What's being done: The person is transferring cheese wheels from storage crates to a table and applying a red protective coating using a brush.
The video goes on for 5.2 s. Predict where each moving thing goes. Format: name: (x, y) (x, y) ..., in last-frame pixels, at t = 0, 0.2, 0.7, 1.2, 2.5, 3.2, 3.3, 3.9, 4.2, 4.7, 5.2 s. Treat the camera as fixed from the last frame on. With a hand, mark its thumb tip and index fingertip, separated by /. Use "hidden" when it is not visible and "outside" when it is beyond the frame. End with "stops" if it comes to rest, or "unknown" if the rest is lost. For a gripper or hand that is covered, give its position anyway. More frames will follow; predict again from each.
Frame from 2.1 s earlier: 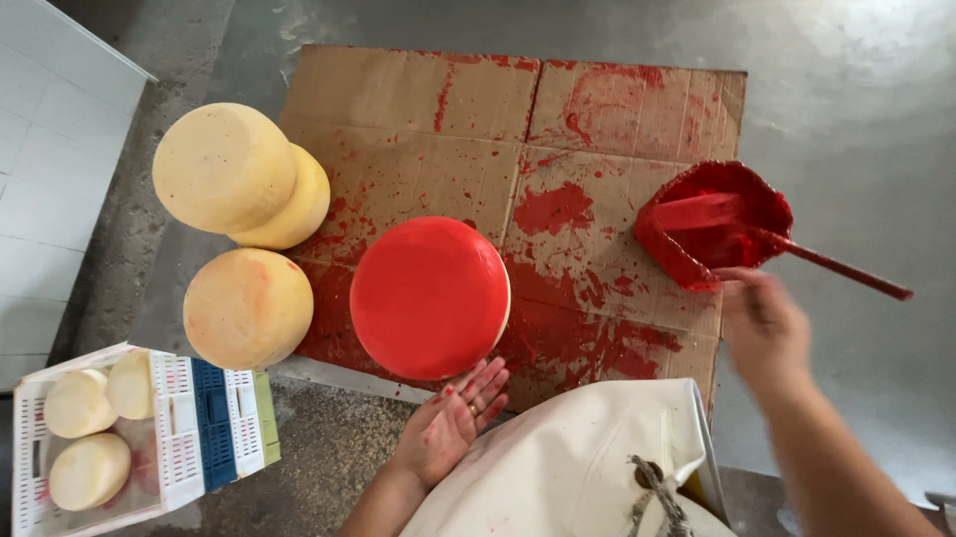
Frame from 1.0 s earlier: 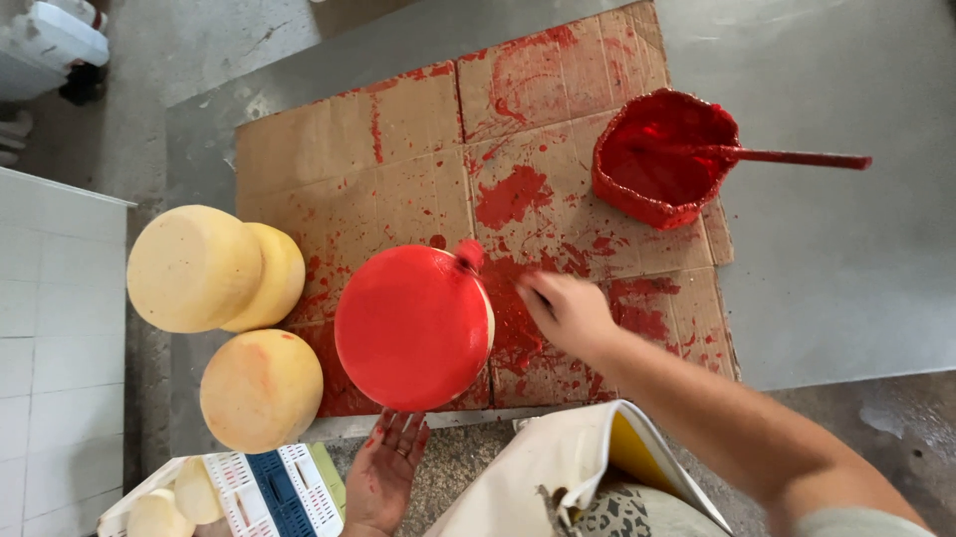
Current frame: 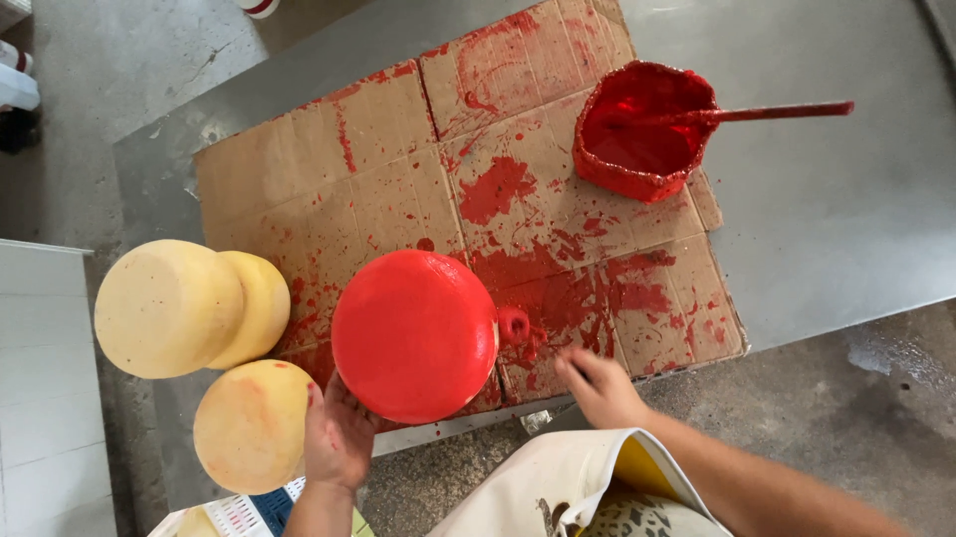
small red paint roller: (523, 331) (498, 285) (503, 291) (510, 308) (462, 253) (522, 336) (526, 350) (512, 322) (477, 275) (475, 264) (469, 265)
left hand: (311, 381)/(351, 356) (309, 370)/(355, 348) (297, 379)/(348, 345) (313, 424)/(368, 397) (348, 415)/(406, 391) (330, 410)/(386, 391) (314, 407)/(367, 391) (290, 353)/(355, 342) (305, 397)/(368, 371) (327, 423)/(388, 404) (341, 434)/(404, 407)
right hand: (559, 368)/(556, 378) (536, 320)/(532, 324) (541, 327)/(546, 338) (560, 336)/(577, 349) (503, 274)/(506, 274) (556, 370)/(551, 374) (558, 387)/(560, 397) (543, 368)/(547, 384) (514, 312)/(511, 320) (512, 296)/(507, 295) (520, 308)/(525, 308)

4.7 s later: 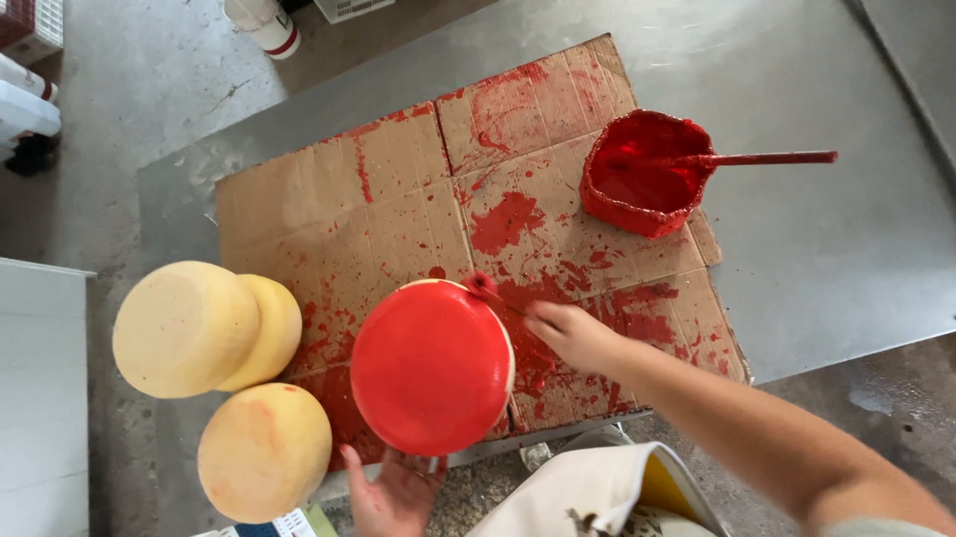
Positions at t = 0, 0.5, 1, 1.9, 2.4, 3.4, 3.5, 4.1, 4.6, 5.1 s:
small red paint roller: (491, 292) (486, 292) (487, 278) (513, 305) (528, 330) (531, 349) (526, 335) (518, 331) (530, 355) (527, 352)
left hand: (341, 447)/(401, 429) (355, 458)/(416, 432) (372, 462)/(439, 438) (384, 462)/(449, 432) (352, 450)/(407, 443) (345, 455)/(404, 434) (347, 453)/(403, 439) (351, 449)/(405, 434) (353, 445)/(407, 439) (356, 453)/(413, 443)
right hand: (527, 323)/(521, 323) (534, 335)/(539, 335) (541, 332)/(540, 329) (563, 356)/(559, 336) (553, 395)/(560, 394) (584, 400)/(580, 402) (579, 389)/(578, 382) (555, 392)/(560, 388) (559, 425)/(562, 424) (549, 430)/(544, 429)

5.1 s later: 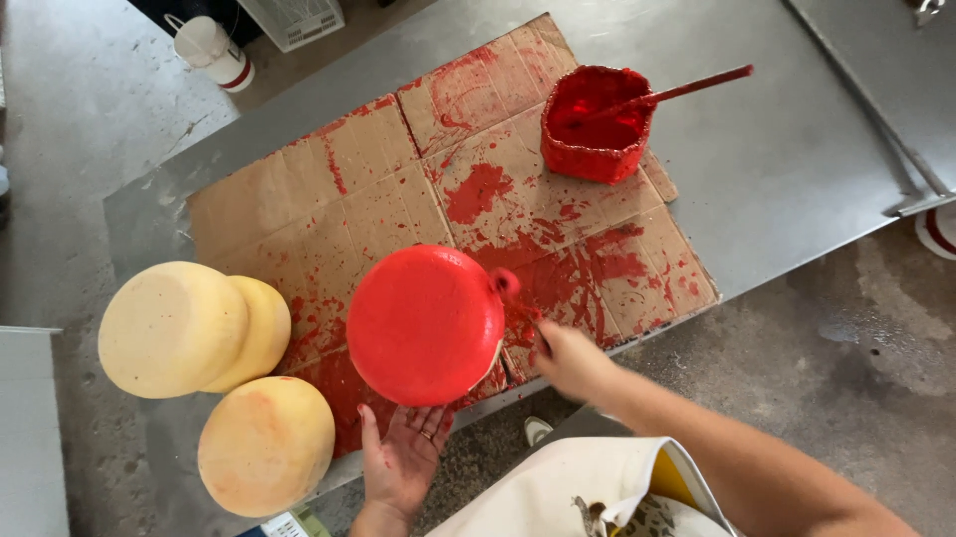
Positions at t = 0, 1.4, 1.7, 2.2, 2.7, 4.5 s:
small red paint roller: (511, 292) (509, 384) (493, 393) (490, 394) (502, 379) (543, 295)
left hand: (359, 405)/(415, 393) (346, 490)/(390, 467) (339, 502)/(383, 476) (343, 497)/(389, 473) (344, 499)/(389, 473) (343, 491)/(388, 466)
right hand: (542, 361)/(538, 361) (546, 394)/(560, 383) (535, 407)/(537, 403) (528, 397)/(529, 387) (537, 385)/(540, 377) (581, 306)/(591, 312)

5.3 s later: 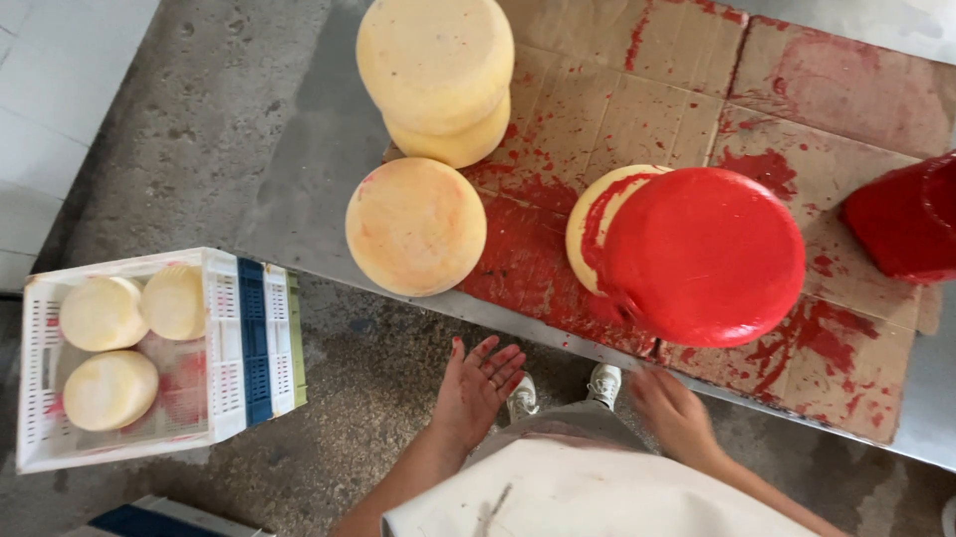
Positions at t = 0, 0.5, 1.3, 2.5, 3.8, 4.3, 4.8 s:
small red paint roller: (609, 316) (600, 283) (796, 315) (621, 294) (796, 297) (746, 291) (741, 258)
left hand: (454, 341)/(494, 341) (450, 355)/(490, 355) (503, 324)/(538, 332) (474, 348)/(517, 348) (574, 291)/(618, 300) (569, 294)/(614, 305) (531, 310)/(574, 314)
right hand: (642, 375)/(631, 390) (614, 344)/(606, 364) (809, 377)/(800, 396) (646, 351)/(641, 385) (885, 363)/(851, 331) (851, 358)/(805, 322) (835, 329)/(800, 286)

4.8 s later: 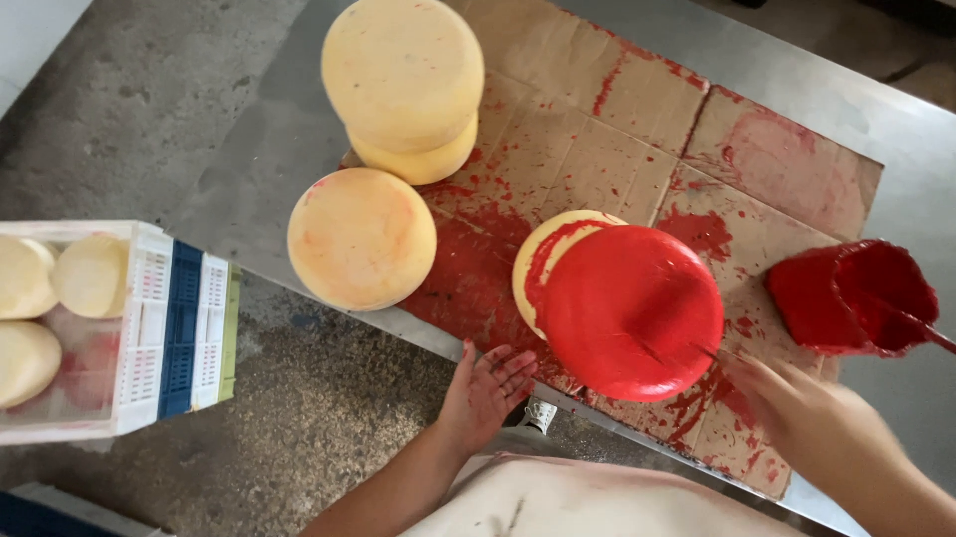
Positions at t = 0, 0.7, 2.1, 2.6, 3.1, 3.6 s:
small red paint roller: (669, 319) (763, 338) (692, 410) (532, 387) (813, 366) (878, 333)
left hand: (467, 344)/(509, 351) (424, 355)/(461, 359) (488, 331)/(520, 339) (459, 355)/(493, 363) (498, 340)/(530, 344) (523, 345)/(547, 344)
right hand: (742, 399)/(717, 354) (836, 398)/(828, 376) (702, 460)/(697, 449) (580, 429)/(576, 420) (843, 450)/(842, 449) (847, 376)/(842, 385)

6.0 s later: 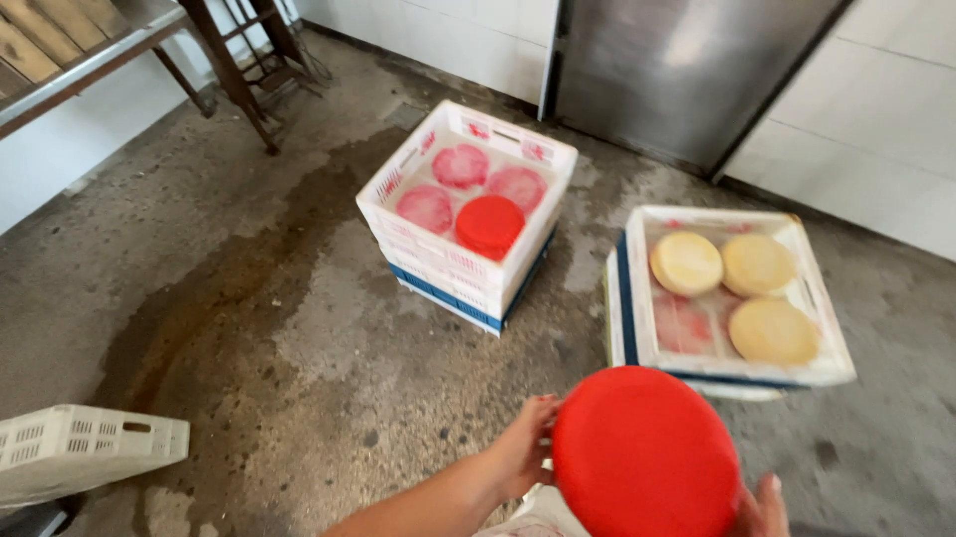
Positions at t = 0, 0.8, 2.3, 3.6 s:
red-coated cheese wheel: (645, 455) (447, 170) (461, 139) hidden
left hand: (548, 397)/(578, 409) (396, 181)/(415, 181) (555, 214)/(546, 209) (726, 232)/(696, 223)
right hand: (771, 470)/(720, 469) (489, 126)/(475, 151) (633, 292)/(633, 303) (759, 253)/(726, 264)

